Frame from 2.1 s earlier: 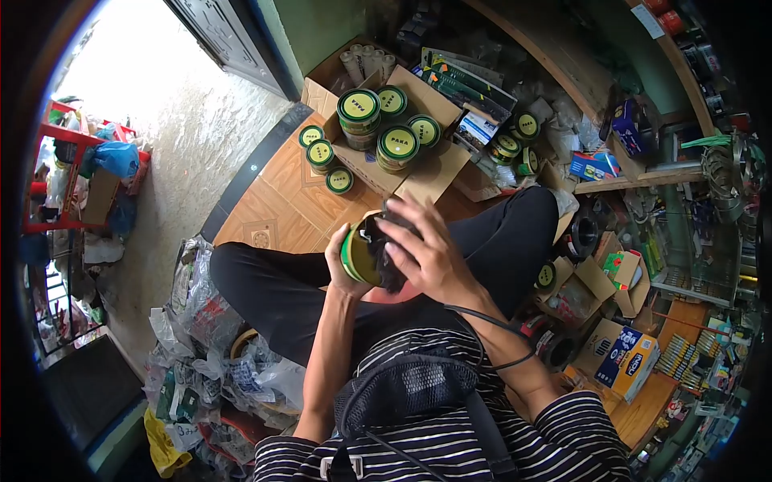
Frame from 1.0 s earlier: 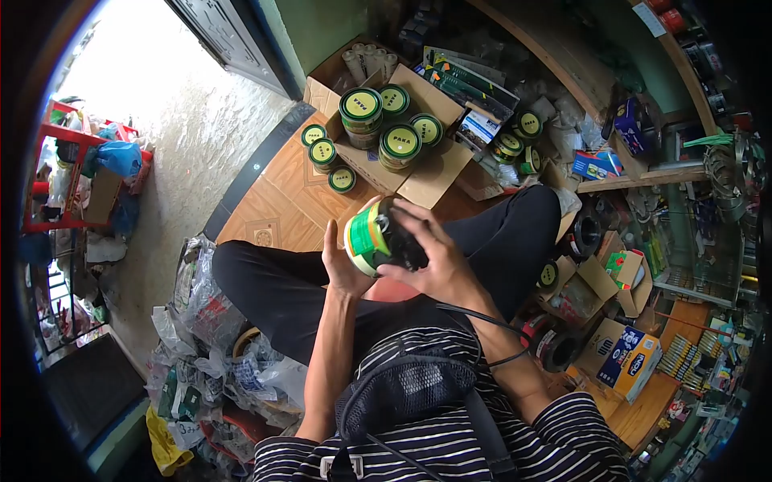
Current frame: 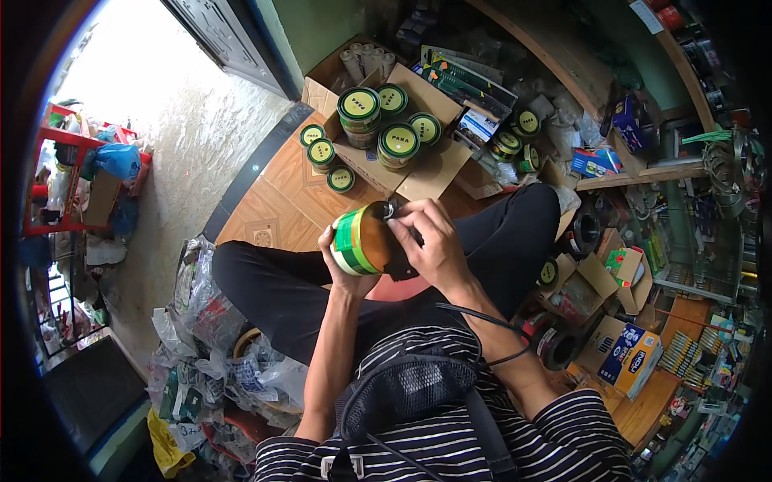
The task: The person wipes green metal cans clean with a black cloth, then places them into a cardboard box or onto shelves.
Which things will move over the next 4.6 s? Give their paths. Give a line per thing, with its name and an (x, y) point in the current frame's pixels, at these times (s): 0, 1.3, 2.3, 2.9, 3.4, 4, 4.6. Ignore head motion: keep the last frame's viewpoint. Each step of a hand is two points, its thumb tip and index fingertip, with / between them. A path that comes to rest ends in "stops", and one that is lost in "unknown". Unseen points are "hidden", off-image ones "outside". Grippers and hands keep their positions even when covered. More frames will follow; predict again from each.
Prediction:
green metal can with yellow lid: (363, 240) (359, 242) (362, 239) (364, 240) (382, 241) (414, 242) (408, 237)
black cloth: (399, 247) (388, 252) (395, 250) (402, 248) (404, 260) (425, 272) (419, 272)
left hand: (318, 227)/(362, 212) (327, 225)/(364, 214) (326, 222)/(366, 217) (325, 228)/(366, 218) (349, 218)/(380, 215) (415, 242)/(401, 209) (392, 222)/(405, 225)
right hand: (393, 227)/(403, 226) (382, 230)/(389, 226) (392, 237)/(398, 236) (393, 217)/(396, 214) (406, 223)/(409, 227) (424, 255)/(425, 217) (428, 247)/(421, 215)

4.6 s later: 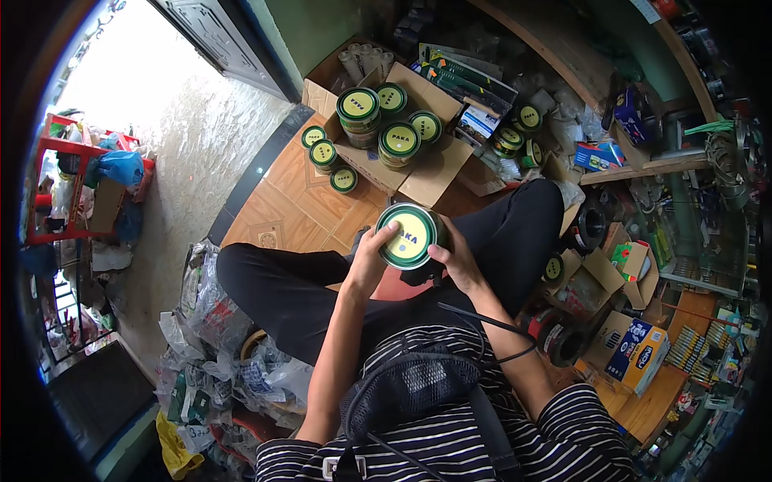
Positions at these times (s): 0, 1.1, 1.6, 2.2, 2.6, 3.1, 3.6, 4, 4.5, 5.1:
green metal can with yellow lid: (410, 236) (423, 202) (440, 143) (401, 133) stops
black cloth: (421, 271) (431, 256) hidden hidden hidden (420, 220) (399, 207) (396, 214) (403, 213) (414, 212)
left hand: (393, 221)/(406, 224) (422, 216)/(388, 177) (404, 229)/(390, 234) (400, 230)/(386, 227) (400, 229)/(390, 234) (396, 218)/(391, 224) (390, 207)/(391, 222) (379, 203)/(384, 211) (391, 213)/(394, 209) (397, 215)/(389, 206)
right hand: (429, 246)/(422, 214) (407, 236)/(440, 182) (430, 160)/(463, 120) (394, 150)/(403, 102) (389, 149)/(407, 100) (425, 194)/(425, 192) (404, 206)/(400, 200) (404, 206)/(403, 201) (411, 197)/(411, 192) (436, 191)/(434, 187)

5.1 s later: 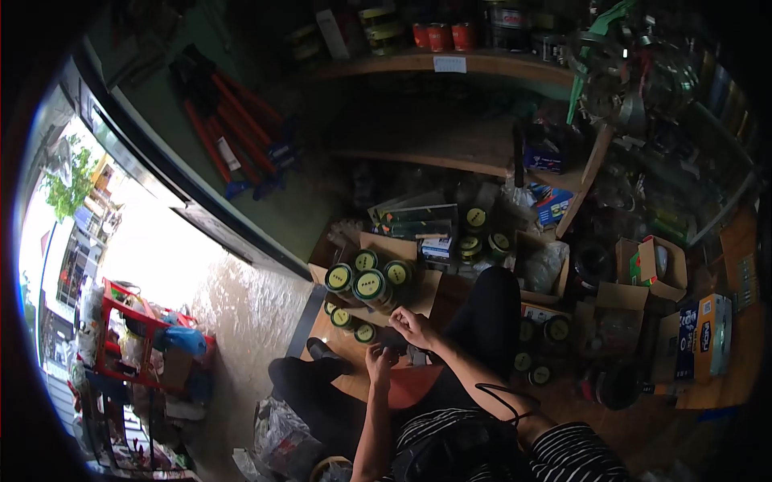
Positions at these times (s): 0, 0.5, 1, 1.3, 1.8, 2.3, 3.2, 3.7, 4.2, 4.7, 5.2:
black cloth: (391, 341) (379, 352) (383, 352) (373, 352) (375, 344) (369, 345) (368, 358) (380, 357) (356, 336) (350, 295) (351, 296)
left hand: (386, 347)/(380, 343) (365, 340)/(362, 333) (379, 355)/(376, 346) (367, 354)/(365, 347) (365, 344)/(365, 342) (359, 338)/(362, 334) (385, 337)/(384, 323) (389, 343)/(384, 324) (354, 332)/(364, 313) (342, 299)/(350, 282) (343, 286)/(342, 280)
right hand: (389, 322)/(392, 320) (396, 366)/(395, 352) (383, 364)/(380, 352) (376, 356)/(380, 351) (369, 339)/(366, 326) (361, 351)/(361, 343) (365, 333)/(367, 317) (388, 344)/(386, 334) (362, 298)/(366, 292) (353, 349)/(350, 335) (387, 279)/(384, 268)

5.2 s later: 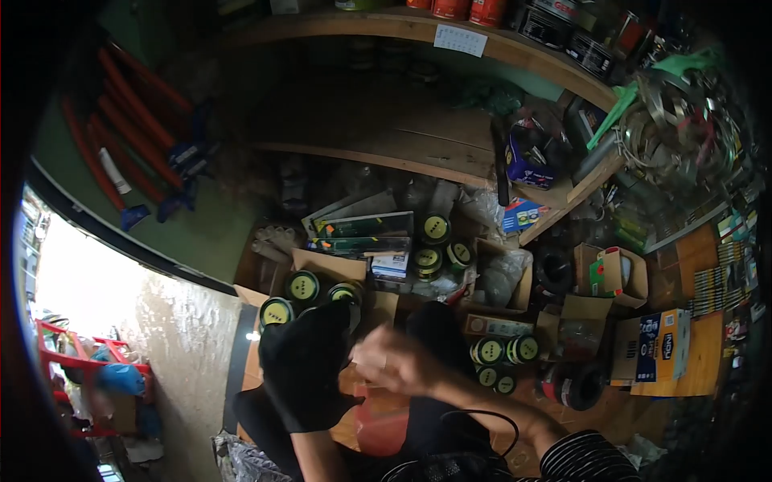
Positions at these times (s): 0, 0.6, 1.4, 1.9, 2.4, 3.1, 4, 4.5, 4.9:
black cloth: (306, 365) (204, 325) (208, 347) (205, 349) (231, 374) (322, 471) (326, 403) (330, 413) (360, 419)
green metal can with yellow lid: (425, 70) (404, 75) (407, 87) (405, 89) (255, 245) outside (335, 446) (360, 411) (380, 419)
left hand: (293, 355)/(289, 343) (210, 310)/(207, 307) (213, 327)/(207, 323) (207, 328)/(197, 321) (219, 351)/(217, 339) (276, 441)/(278, 408) (342, 370)/(324, 331) (343, 394)/(307, 364) (363, 396)/(326, 372)
right hand: (365, 367)/(358, 354) (424, 89)/(426, 69) (431, 91)/(430, 62) (417, 95)/(426, 69) (312, 285)/(340, 239) (299, 480)/(254, 434) (351, 367)/(315, 358) (332, 356)/(313, 338) (342, 372)/(349, 312)

